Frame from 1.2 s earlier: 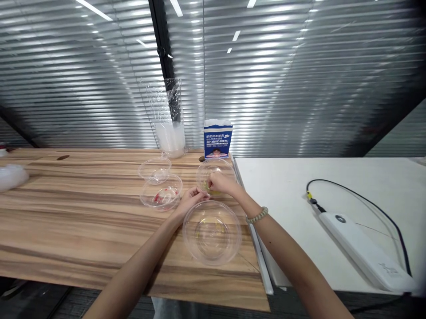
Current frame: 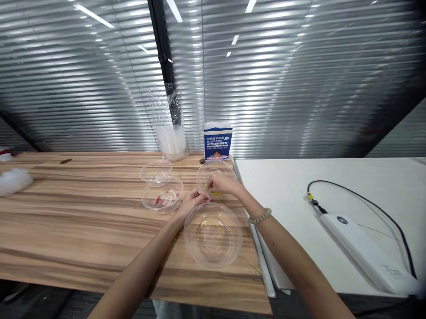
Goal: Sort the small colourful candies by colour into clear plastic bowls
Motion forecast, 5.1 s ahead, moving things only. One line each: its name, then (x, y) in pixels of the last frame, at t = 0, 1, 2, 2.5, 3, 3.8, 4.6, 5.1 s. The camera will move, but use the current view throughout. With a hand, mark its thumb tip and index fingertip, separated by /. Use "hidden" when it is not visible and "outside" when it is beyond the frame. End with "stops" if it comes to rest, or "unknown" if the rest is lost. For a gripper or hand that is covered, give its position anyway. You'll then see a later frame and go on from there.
right hand: (213, 189)/(209, 192) (215, 188)/(215, 192) (210, 197)/(205, 197) (210, 187)/(211, 189) (208, 187)/(209, 191) (212, 200)/(208, 201) (214, 185)/(212, 187) (209, 191)/(206, 193)

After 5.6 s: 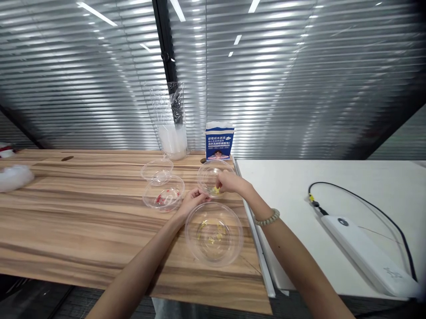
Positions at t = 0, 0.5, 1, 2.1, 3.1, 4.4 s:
small yellow candy: hidden hidden (214, 184) (214, 170) (207, 206) hidden
right hand: (221, 190)/(220, 191) (221, 187)/(219, 191) (211, 186)/(212, 186) (211, 171)/(212, 172) (210, 210)/(201, 205) (219, 189)/(218, 192)

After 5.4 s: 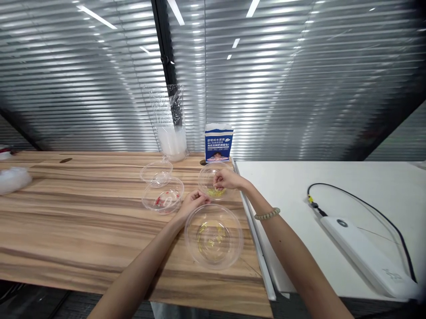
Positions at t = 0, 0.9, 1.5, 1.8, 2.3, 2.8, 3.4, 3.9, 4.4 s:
small yellow candy: hidden hidden hidden hidden hidden (214, 192) (211, 184) (207, 213) hidden
right hand: (214, 186)/(215, 187) (216, 187)/(212, 189) (217, 193)/(213, 196) (213, 194)/(214, 198) (212, 194)/(216, 197) (217, 194)/(215, 197) (210, 188)/(213, 188) (213, 217)/(204, 217) (209, 201)/(197, 199)

